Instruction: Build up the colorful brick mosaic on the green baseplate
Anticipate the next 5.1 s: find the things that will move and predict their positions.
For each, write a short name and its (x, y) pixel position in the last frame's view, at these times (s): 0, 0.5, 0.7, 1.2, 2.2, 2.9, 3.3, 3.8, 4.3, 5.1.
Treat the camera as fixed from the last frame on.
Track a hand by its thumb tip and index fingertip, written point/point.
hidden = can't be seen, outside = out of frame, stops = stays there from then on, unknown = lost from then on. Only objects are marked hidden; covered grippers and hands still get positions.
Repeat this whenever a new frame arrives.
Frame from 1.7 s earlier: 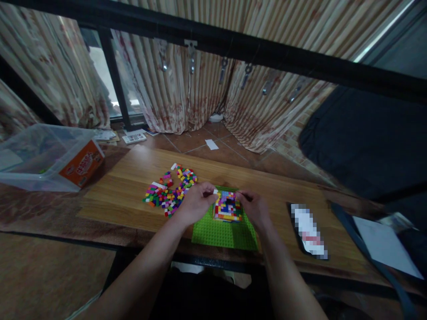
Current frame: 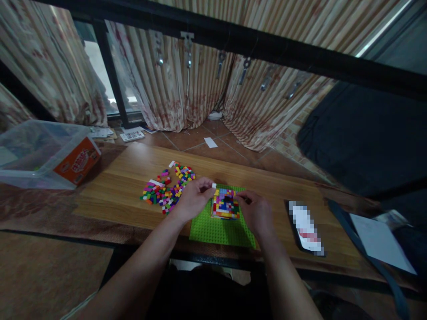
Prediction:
small white brick: (214, 186) (212, 186) (212, 185) (212, 186) (220, 189) (226, 192) (226, 193) (219, 187) (214, 187) (213, 187)
small yellow brick: hidden hidden hidden hidden hidden hidden (229, 201) (236, 194) (240, 196) hidden
left hand: (216, 191)/(216, 190) (214, 191)/(216, 190) (213, 190)/(214, 191) (213, 190)/(214, 191) (221, 196)/(221, 194) (227, 199)/(228, 198) (227, 201)/(227, 200) (222, 194)/(221, 192) (216, 194)/(217, 191) (214, 194)/(216, 192)
right hand: (237, 196)/(234, 198) (232, 194)/(231, 196) (234, 196)/(234, 196) (234, 193)/(238, 195) (242, 187)/(238, 192) (228, 195)/(225, 201) (229, 197)/(228, 203) (239, 192)/(235, 196) (240, 197)/(239, 196) (234, 194)/(236, 193)

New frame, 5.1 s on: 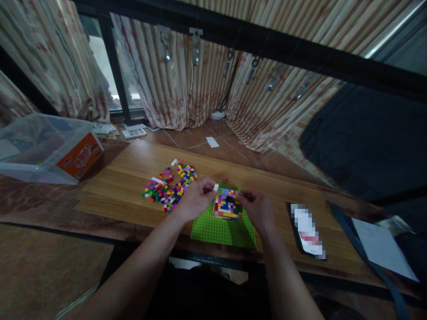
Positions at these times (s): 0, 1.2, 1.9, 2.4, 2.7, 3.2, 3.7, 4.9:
small white brick: (216, 187) (217, 187) (230, 192) (242, 196) (234, 199) (229, 200) (228, 201) hidden
left hand: (216, 194)/(218, 192) (216, 195)/(219, 193) (230, 200)/(231, 194) (214, 190)/(217, 189) (215, 194)/(218, 189) (217, 197)/(221, 195) (217, 198)/(221, 194) (154, 184)/(158, 182)
right hand: (236, 194)/(238, 194) (234, 191)/(232, 194) (228, 196)/(225, 195) (246, 199)/(242, 198) (237, 201)/(235, 200) (230, 203)/(231, 200) (227, 203)/(230, 201) (229, 194)/(227, 196)

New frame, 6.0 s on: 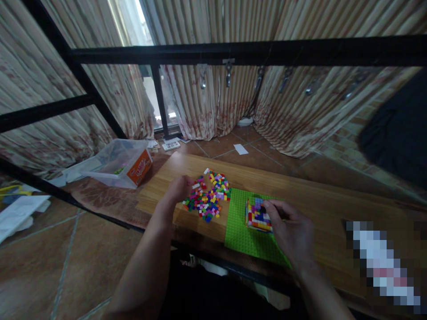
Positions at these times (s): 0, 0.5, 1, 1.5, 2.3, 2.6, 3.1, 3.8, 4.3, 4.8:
long white brick: hidden (237, 199) (290, 205) (280, 211) (282, 211) (261, 212) (255, 207) (258, 209) (255, 207) (252, 207)
left hand: (191, 189)/(192, 190) (232, 200)/(234, 197) (246, 194)/(249, 193) (250, 201)/(253, 202) (249, 203)/(253, 203) (246, 204)/(252, 203) (245, 207)/(251, 203) (251, 210)/(251, 212) (245, 207)/(246, 210) (245, 207)/(246, 210)
right hand: (266, 203)/(263, 205) (256, 206)/(253, 199) (297, 207)/(290, 202) (288, 213)/(281, 213) (286, 214)/(284, 217) (266, 214)/(263, 216) (264, 209)/(258, 207) (266, 211)/(262, 209) (274, 206)/(270, 206) (264, 204)/(267, 200)

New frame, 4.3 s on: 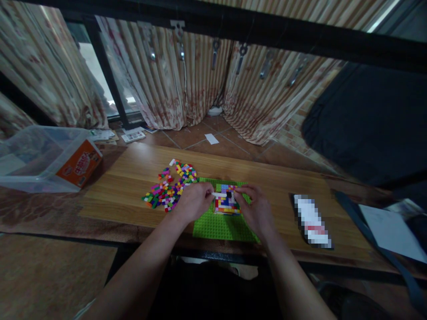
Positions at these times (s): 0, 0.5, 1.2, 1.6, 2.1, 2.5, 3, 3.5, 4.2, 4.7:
left hand: (211, 196)/(212, 199) (212, 196)/(213, 199) (208, 197)/(207, 202) (218, 199)/(214, 205) (220, 201)/(217, 207) (221, 200)/(216, 205) (223, 204)/(219, 206) (220, 201)/(219, 206) (219, 199)/(216, 204) (165, 181)/(171, 182)
right hand: (237, 191)/(234, 192) (228, 190)/(232, 186) (232, 188)/(232, 187) (230, 191)/(229, 188) (229, 192)/(229, 188) (229, 192)/(229, 188) (223, 190)/(229, 184) (222, 190)/(228, 184) (223, 189)/(228, 184) (233, 184)/(235, 182)

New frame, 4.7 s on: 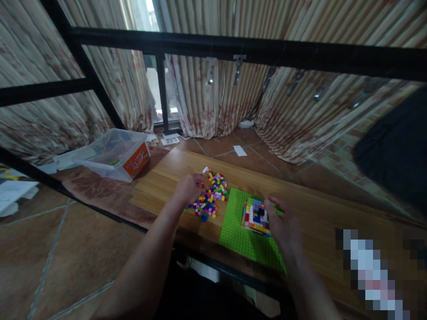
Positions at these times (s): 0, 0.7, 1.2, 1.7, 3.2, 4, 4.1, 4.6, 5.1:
short white brick: (206, 170) hidden hidden (246, 190) hidden hidden hidden (240, 200) (246, 196)
small orange brick: hidden hidden hidden (251, 193) hidden hidden hidden (244, 203) (250, 199)
left hand: (198, 186)/(203, 187) (204, 175)/(210, 171) (221, 181)/(227, 177) (250, 196)/(250, 193) (241, 209)/(249, 212) (242, 210)/(248, 218) (242, 210)/(247, 219) (242, 205)/(247, 201) (253, 200)/(251, 198)
right hand: (267, 202)/(267, 200) (266, 204)/(266, 203) (260, 197)/(256, 193) (251, 195)/(248, 192) (251, 204)/(244, 207) (251, 201)/(253, 198) (251, 201)/(252, 198) (259, 198)/(257, 195) (255, 199)/(250, 204)

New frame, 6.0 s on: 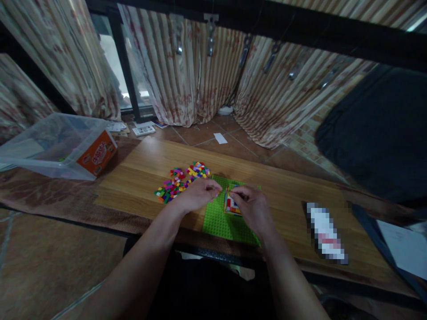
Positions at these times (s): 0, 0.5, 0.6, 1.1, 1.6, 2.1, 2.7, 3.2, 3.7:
short white brick: hidden hidden hidden hidden hidden (223, 187) (230, 187) (217, 191) (222, 200)
left hand: (217, 194)/(223, 195) (221, 199)/(231, 199) (221, 200)/(230, 201) (223, 200)/(227, 208) (223, 202)/(229, 207) (225, 194)/(229, 181) (234, 193)/(234, 185) (219, 196)/(221, 193) (222, 204)/(227, 204)
right hand: (233, 193)/(229, 197) (231, 193)/(230, 195) (231, 193)/(231, 195) (231, 189)/(235, 188) (230, 189)/(233, 190) (241, 183)/(237, 187) (234, 188)/(231, 194) (237, 191)/(234, 190) (232, 196)/(225, 198)

